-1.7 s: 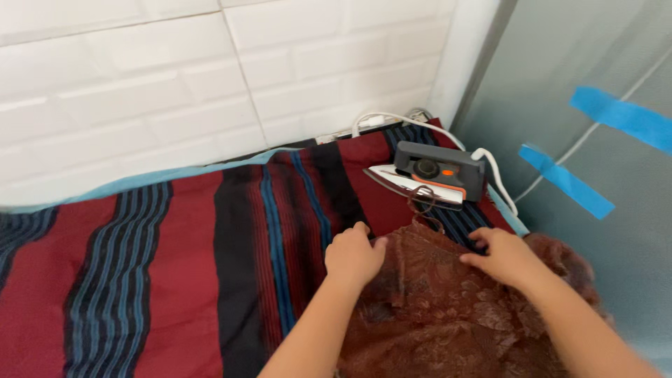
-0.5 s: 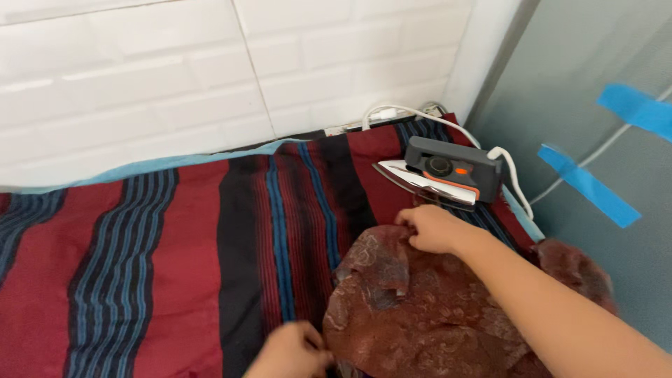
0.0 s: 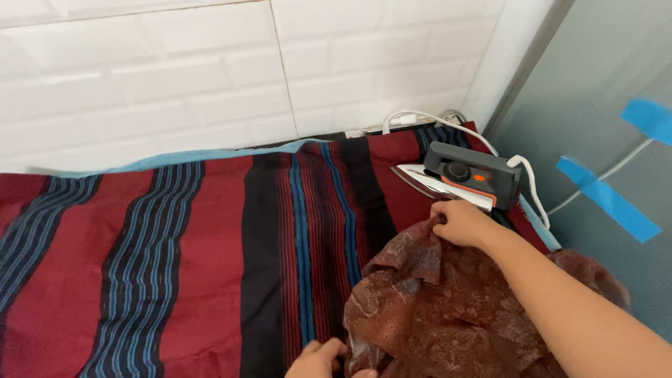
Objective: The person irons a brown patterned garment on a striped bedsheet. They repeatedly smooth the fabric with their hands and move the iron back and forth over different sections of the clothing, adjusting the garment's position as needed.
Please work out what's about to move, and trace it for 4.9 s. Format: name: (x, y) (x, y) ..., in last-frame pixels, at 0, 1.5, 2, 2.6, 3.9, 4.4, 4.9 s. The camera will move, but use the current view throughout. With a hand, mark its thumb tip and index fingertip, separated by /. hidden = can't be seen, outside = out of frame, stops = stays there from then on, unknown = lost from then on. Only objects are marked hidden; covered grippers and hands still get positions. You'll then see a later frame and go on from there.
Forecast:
gray and orange clothes iron: (462, 178) (462, 178) (462, 178) (462, 178) (446, 181) (522, 239) (478, 295)
brown patterned garment: (462, 310) (467, 320) (490, 332) (480, 329) (461, 286) (466, 292) (478, 298)
left hand: (367, 367)/(343, 362) outside/(476, 373) (471, 336)/(469, 324) (415, 306)/(376, 254) (371, 273)/(355, 252) (345, 251)/(352, 240) (442, 244)/(427, 232)
right hand: (438, 229)/(438, 223) (521, 297)/(529, 278) (521, 273)/(523, 248) (443, 284)/(446, 247) (440, 166)/(438, 137) (517, 223)/(504, 198) (502, 294)/(504, 274)

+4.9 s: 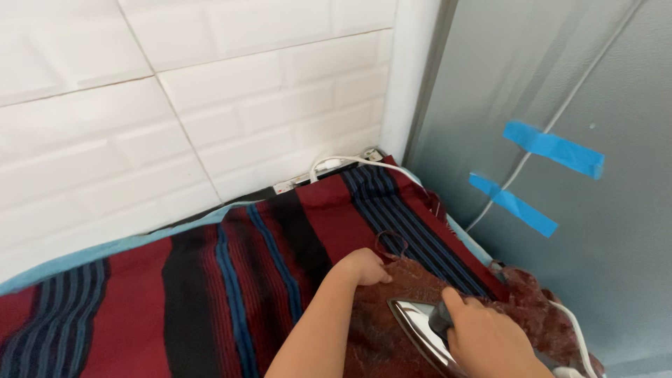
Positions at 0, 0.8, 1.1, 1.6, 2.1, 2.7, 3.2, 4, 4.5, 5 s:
gray and orange clothes iron: (439, 331) (442, 317) (423, 302) (420, 292) (431, 284) (436, 259) (360, 287) (375, 275) (355, 293) (414, 274)
brown patterned garment: (441, 331) (431, 328) (413, 336) (409, 342) (416, 341) (415, 336) (416, 349) (413, 342) (409, 362) (413, 352)
left hand: (395, 282)/(380, 271) (381, 261)/(373, 246) (359, 281)/(348, 274) (353, 285)/(333, 281) (314, 314)/(309, 309) (307, 332)/(298, 309) (287, 321)/(280, 318) outside outside/(291, 366) outside
right hand: (459, 330)/(455, 306) (460, 317)/(456, 287) (430, 281)/(431, 261) (425, 265)/(421, 245) (431, 264)/(413, 244) (433, 255)/(414, 241) (365, 280)/(339, 277) (381, 264)/(357, 265) (362, 282)/(337, 282) (414, 274)/(392, 263)

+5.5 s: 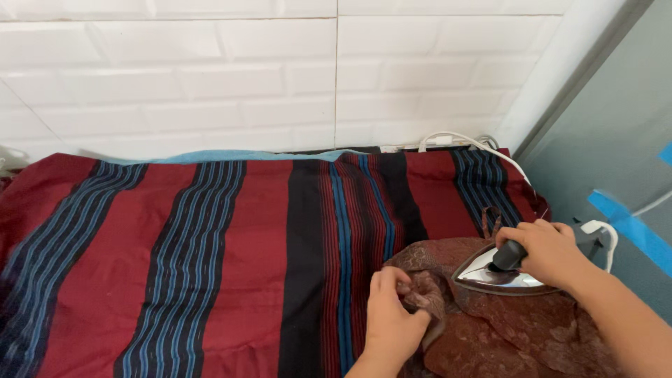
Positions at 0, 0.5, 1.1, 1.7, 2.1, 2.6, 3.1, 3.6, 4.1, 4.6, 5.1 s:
gray and orange clothes iron: (514, 265) (520, 267) (514, 270) (514, 268) (487, 262) (473, 197) (482, 200) stops
brown patterned garment: (504, 325) (501, 323) (501, 322) (504, 324) (495, 321) (478, 299) (502, 304) (506, 324) (511, 330) (506, 328) (503, 324)
left hand: (415, 310)/(406, 285) (359, 294)/(359, 285) (385, 314)/(395, 271) (369, 319)/(381, 298) (349, 318)/(356, 304) (384, 320)/(354, 305) (379, 309)/(374, 306) (424, 377)/(435, 353) (389, 306)/(386, 285) (362, 281)/(361, 267) (354, 306)/(355, 292)
right hand: (522, 268)/(501, 249) (525, 266)/(501, 252) (521, 265)/(494, 251) (517, 264)/(491, 251) (493, 260)/(472, 246) (473, 193)/(448, 168) (411, 330)/(415, 308) (466, 343)/(466, 337) (468, 340)/(471, 329) (426, 368)/(406, 348) (440, 309)/(423, 296)

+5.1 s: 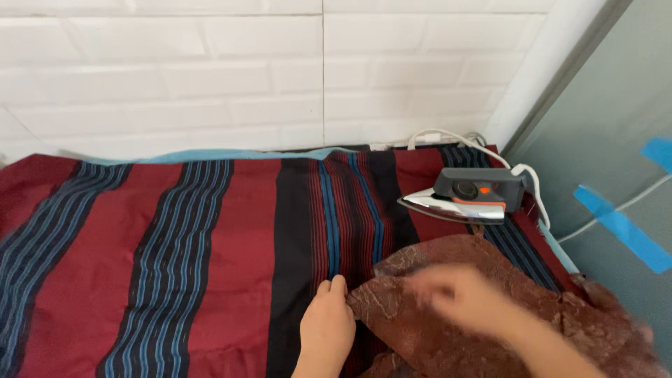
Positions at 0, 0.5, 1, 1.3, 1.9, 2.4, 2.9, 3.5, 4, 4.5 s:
gray and orange clothes iron: (468, 195) (468, 195) (468, 195) (468, 195) (468, 195) (468, 195) (468, 195) (468, 195) (461, 201) (436, 289)
brown patterned garment: (488, 315) (475, 319) (484, 312) (489, 308) (485, 311) (480, 308) (487, 308) (479, 299) (469, 307) (466, 322)
left hand: (341, 302)/(342, 288) (353, 305)/(360, 293) (357, 285)/(348, 274) (370, 347)/(361, 337) (387, 272)/(374, 266) (409, 268)/(382, 246) (371, 280)/(359, 276) (348, 291)/(340, 293) (348, 293)/(343, 302) (343, 291)/(342, 300)
right hand: (427, 303)/(410, 290) (439, 245)/(434, 240) (436, 239)/(427, 223) (380, 328)/(373, 288) (405, 252)/(403, 247) (406, 244)/(404, 239) (402, 243)/(401, 238) (382, 339)/(367, 289) (465, 190)/(457, 172) (433, 289)/(429, 250)

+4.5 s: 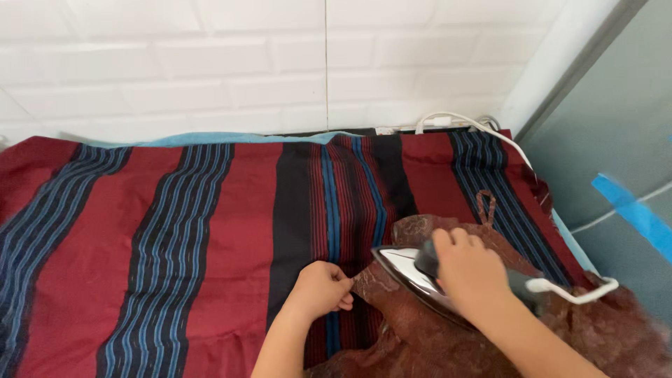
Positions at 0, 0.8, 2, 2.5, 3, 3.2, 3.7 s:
gray and orange clothes iron: (446, 280) (405, 302) (466, 148) (460, 141) (480, 153) stops
brown patterned garment: (478, 315) (482, 287) (482, 287) (482, 287) (482, 270) (490, 273) (491, 283)
left hand: (351, 280)/(349, 289) (331, 231)/(332, 241) (345, 243)/(342, 244) (383, 232)/(376, 224) (403, 224)/(396, 214) (418, 221)/(413, 206) (437, 248)/(423, 219)
right hand: (443, 280)/(440, 241) (410, 304)/(393, 268) (471, 139)/(480, 130) (456, 146)/(462, 134) (474, 155)/(474, 156) (474, 161)/(476, 157) (478, 177)/(491, 165)

